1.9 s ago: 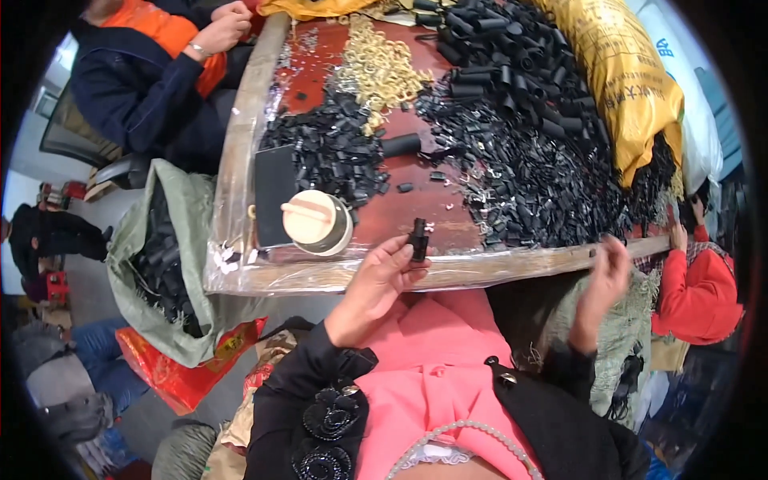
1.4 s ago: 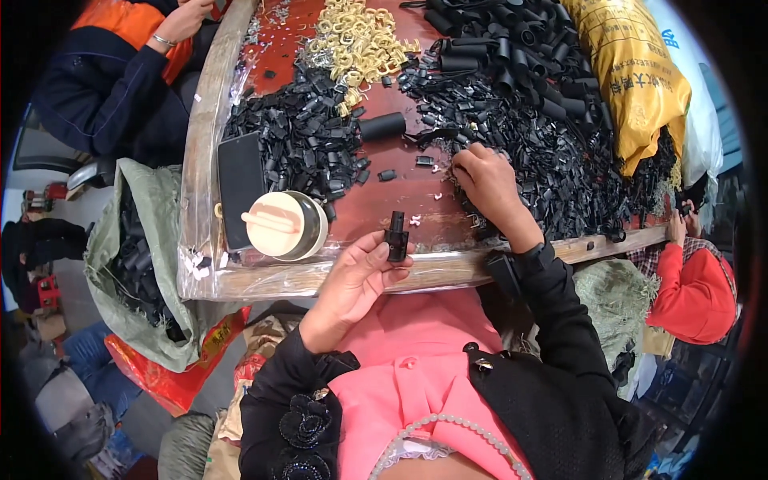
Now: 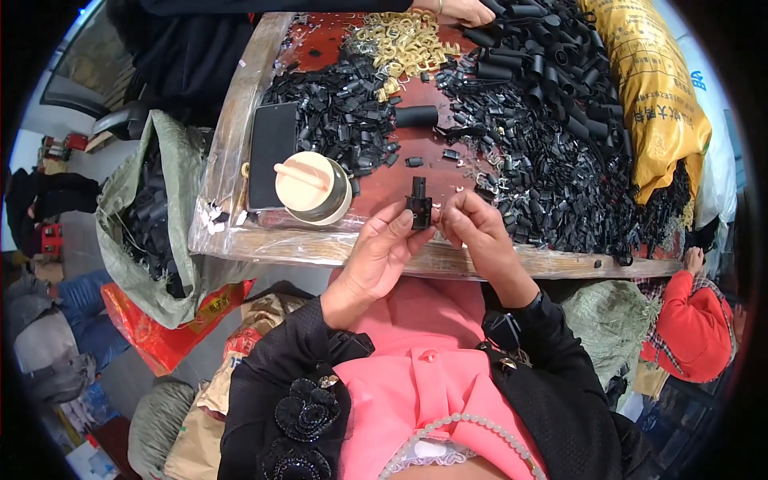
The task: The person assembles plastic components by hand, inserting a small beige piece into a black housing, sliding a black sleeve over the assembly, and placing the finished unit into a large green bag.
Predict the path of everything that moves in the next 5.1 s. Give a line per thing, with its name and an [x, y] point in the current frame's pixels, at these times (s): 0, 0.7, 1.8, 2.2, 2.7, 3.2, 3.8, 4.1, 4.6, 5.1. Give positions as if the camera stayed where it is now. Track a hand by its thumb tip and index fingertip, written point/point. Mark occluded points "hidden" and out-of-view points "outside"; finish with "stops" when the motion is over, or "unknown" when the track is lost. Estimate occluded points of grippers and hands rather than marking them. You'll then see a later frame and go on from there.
black plastic housing: [419, 205] [410, 222] [409, 220] [410, 223] [413, 225] [418, 226] [415, 227] [407, 235] [409, 229] [415, 219]
small metal spring clip: [439, 214] [435, 219] [435, 222] [431, 230] [433, 231] [423, 236] hidden hidden hidden hidden
small beige plastic piece: hidden hidden hidden hidden hidden hidden hidden hidden [400, 85] [423, 205]
left hand: [403, 213]/[421, 202] [395, 230]/[414, 219] [396, 230]/[408, 215] [393, 232]/[410, 219] [396, 234]/[413, 223] [400, 235]/[416, 223] [403, 239]/[417, 231] [392, 246]/[408, 237] [393, 241]/[408, 230] [404, 232]/[416, 220]
right hand: [448, 208]/[447, 215] [439, 222]/[441, 228] [443, 221]/[448, 226] [436, 226]/[439, 228] [438, 230]/[444, 230] [428, 234]/[435, 230] [428, 242]/[437, 236] [426, 175]/[436, 169] [403, 87]/[405, 82] [439, 201]/[433, 205]

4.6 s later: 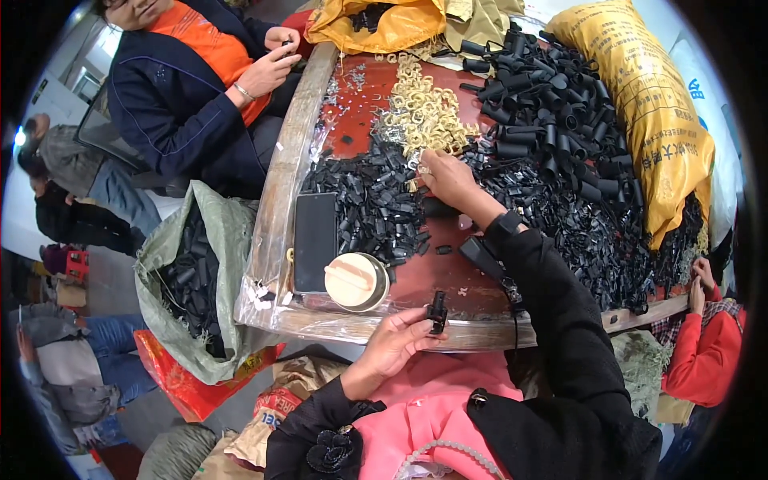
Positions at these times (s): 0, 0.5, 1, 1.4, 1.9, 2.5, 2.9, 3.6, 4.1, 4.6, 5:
black plastic housing: [437, 312] [442, 302] [443, 311] [444, 311] [455, 314] [436, 310] [437, 312] [440, 301] [451, 318] [446, 314] [442, 309]
small beige plastic piece: [424, 170] [449, 294] [445, 321] [446, 318] [454, 320] [437, 315] [439, 319] [442, 307] [448, 319] [443, 313] [438, 311]
small black plastic button: hidden hidden hidden hidden hidden hidden [504, 268] [473, 290] [454, 311] [449, 312] [442, 311]
left hand: [423, 323]/[436, 312] [433, 315]/[443, 302] [430, 322]/[443, 312] [433, 322]/[442, 310] [443, 319]/[454, 313] [427, 313]/[438, 310] [430, 318]/[439, 312] [432, 306]/[442, 301] [437, 310]/[449, 313] [438, 316]/[450, 309] [434, 315]/[446, 304]
right hand: [426, 172]/[428, 167] [462, 290]/[457, 293] [456, 320]/[453, 317] [457, 316]/[453, 314] [466, 314]/[463, 311] [509, 277]/[511, 266] [511, 275]/[512, 269] [476, 298]/[476, 297] [474, 311]/[464, 294] [459, 322]/[452, 304] [457, 315]/[456, 301]

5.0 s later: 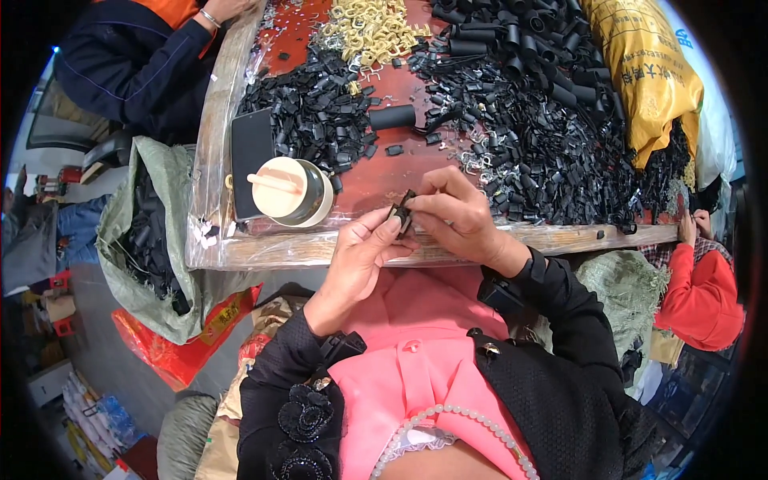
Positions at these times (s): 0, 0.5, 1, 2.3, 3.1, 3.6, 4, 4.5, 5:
black plastic housing: [402, 212] [390, 208] [403, 212] [399, 223] [396, 213] [412, 227] hidden hidden hidden
small beige plastic piece: [397, 216] [381, 210] hidden hidden hidden hidden hidden hidden hidden
black cylindrical sleeve: [391, 118] [401, 123] [449, 202] [443, 222] [426, 219] [446, 237] [435, 230] hidden hidden
left hand: [392, 220]/[407, 208] [386, 215]/[393, 202] [393, 214]/[401, 196] [398, 226]/[397, 206] [405, 229]/[382, 182] [420, 245]/[392, 176] [406, 229]/[402, 188] [451, 237]/[454, 207] [543, 307]/[552, 283]
right hand: [421, 220]/[417, 201] [418, 133]/[408, 107] [451, 219]/[443, 185] [438, 240]/[431, 187] [426, 230]/[428, 179] [439, 274]/[405, 209] [417, 245]/[414, 210] [480, 281]/[495, 248] [613, 361]/[627, 351]

